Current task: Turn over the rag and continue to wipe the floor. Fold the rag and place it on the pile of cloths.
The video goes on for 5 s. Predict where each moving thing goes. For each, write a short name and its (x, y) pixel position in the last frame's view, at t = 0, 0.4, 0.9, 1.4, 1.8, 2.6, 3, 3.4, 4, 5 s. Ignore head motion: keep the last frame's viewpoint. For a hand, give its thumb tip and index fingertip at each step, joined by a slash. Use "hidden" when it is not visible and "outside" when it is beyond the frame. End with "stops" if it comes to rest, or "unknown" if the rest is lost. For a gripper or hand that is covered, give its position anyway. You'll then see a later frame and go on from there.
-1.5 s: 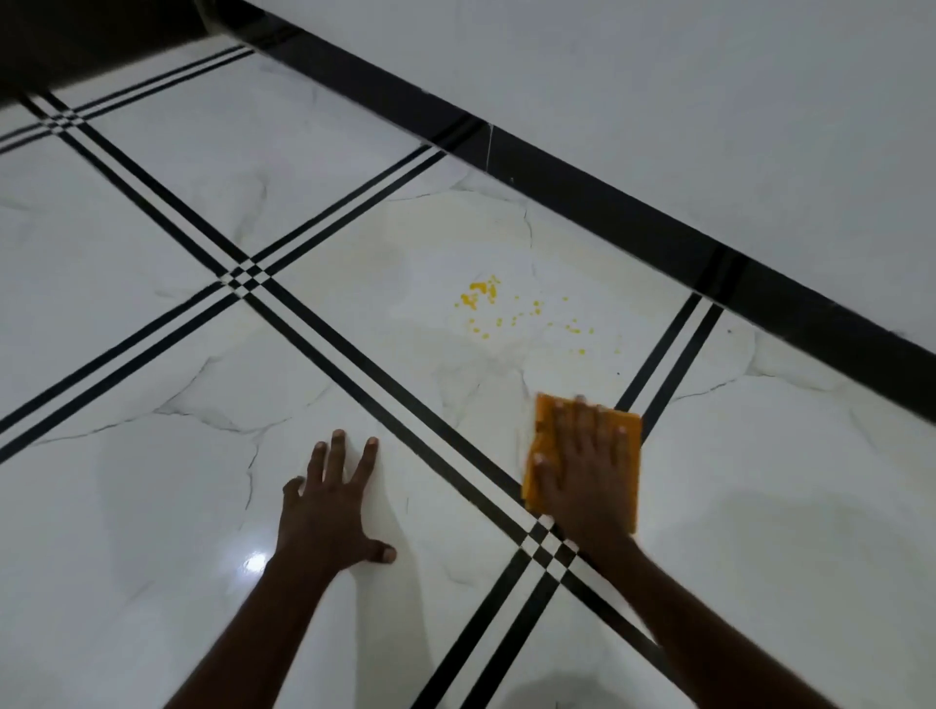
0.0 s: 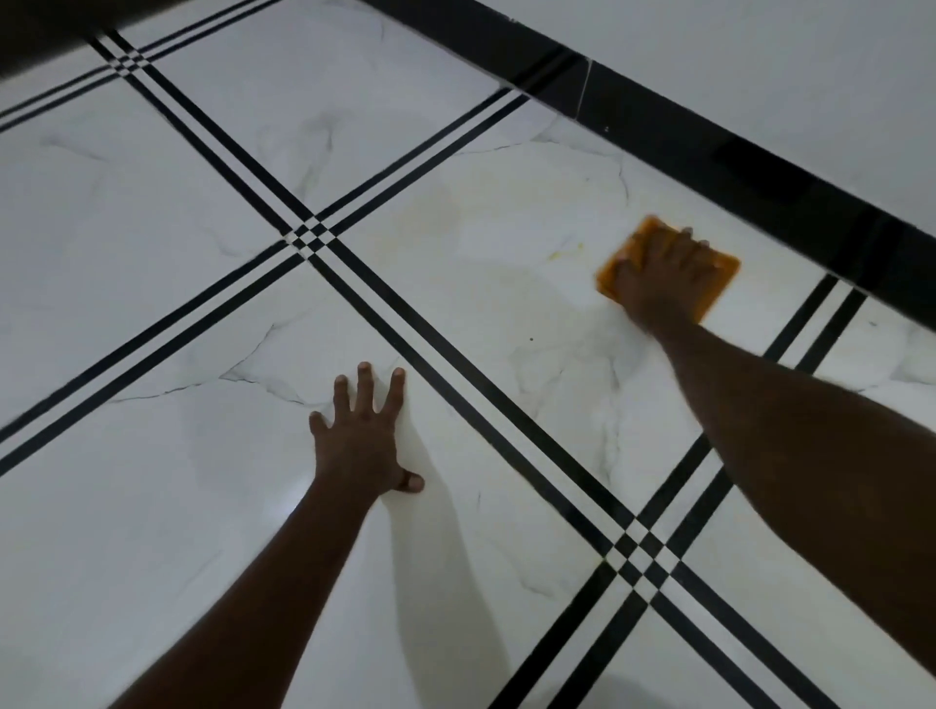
orange rag: (667, 273) (650, 373) (579, 400) (465, 402) (504, 319) (378, 445) (393, 421) (394, 326) (385, 366) hidden
left hand: (423, 480)/(397, 363) (423, 477)/(394, 359) (423, 479)/(392, 359) (404, 487)/(331, 414) (354, 543)/(296, 446) (276, 525)/(237, 493) (196, 561)/(160, 510) (284, 565)/(223, 473) (255, 567)/(219, 477) unknown
right hand: (625, 257)/(664, 234) (607, 377)/(617, 327) (532, 411)/(535, 351) (420, 415)/(425, 355) (462, 330)/(485, 293) (387, 404)/(418, 393) (418, 379)/(442, 347) (342, 340)/(376, 300) (397, 349)/(421, 323) unknown

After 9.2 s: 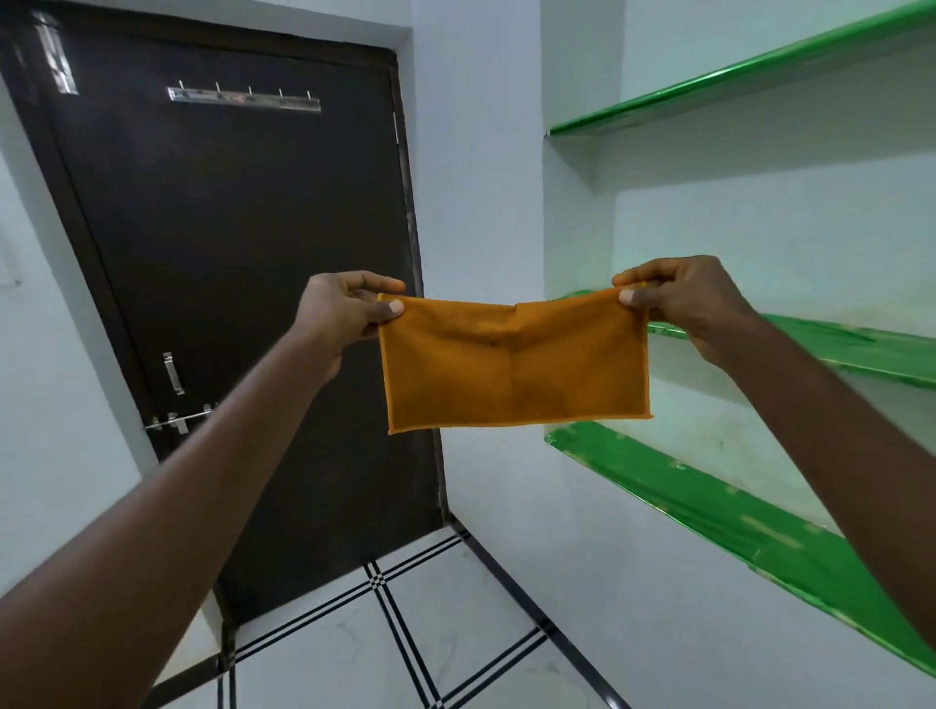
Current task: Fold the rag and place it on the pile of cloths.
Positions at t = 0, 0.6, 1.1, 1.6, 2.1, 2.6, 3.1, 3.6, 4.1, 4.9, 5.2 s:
orange rag: (515, 364) (506, 336) (515, 334) (512, 318) (518, 410) (525, 432) (526, 367) (492, 426) (592, 472) hidden hidden
left hand: (397, 301)/(397, 288) (371, 265)/(370, 271) (379, 278)/(376, 275) (367, 258)/(366, 263) (408, 337)/(409, 344) (534, 343)/(523, 362) (496, 273)/(493, 282) (429, 371)/(433, 375) (508, 421)/(519, 435) unknown
right hand: (622, 297)/(622, 282) (633, 270)/(641, 266) (641, 243)/(650, 249) (647, 227)/(659, 247) (611, 324)/(619, 337) (562, 305)/(544, 369) (628, 338)/(581, 382) (521, 399)/(518, 395) (605, 438)/(614, 441) unknown

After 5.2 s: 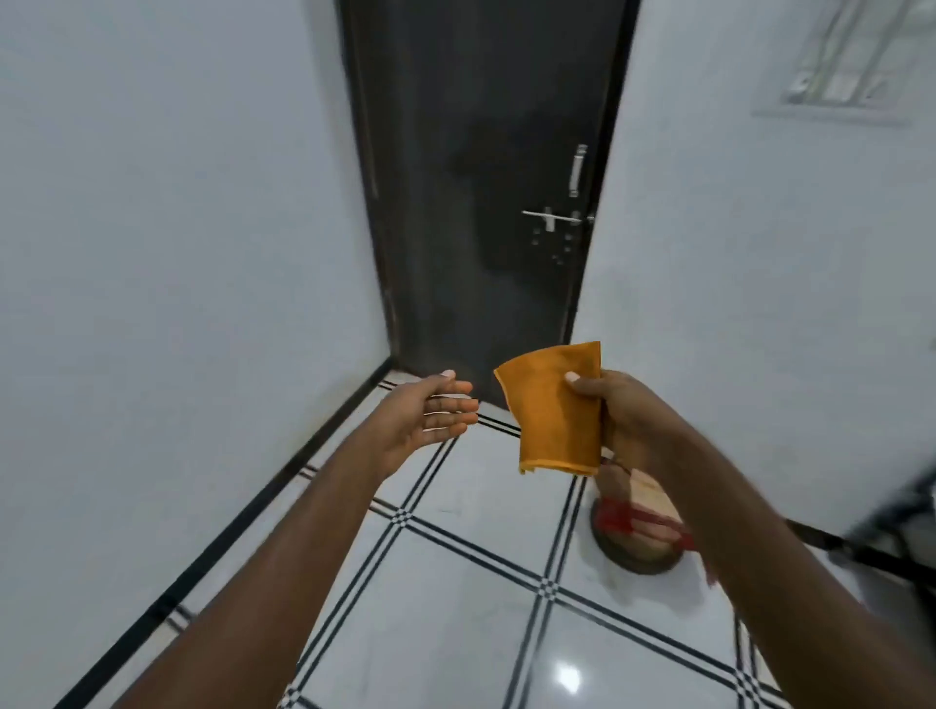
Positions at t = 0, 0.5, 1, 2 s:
orange rag: (554, 408) (718, 407) (691, 441) (673, 466)
left hand: (451, 377)/(468, 394) (650, 375)/(657, 390) (656, 422)/(657, 430) (664, 456)/(657, 455)
right hand: (564, 374)/(571, 375) (731, 376)/(733, 390) (697, 422)/(694, 434) (703, 472)/(701, 473)

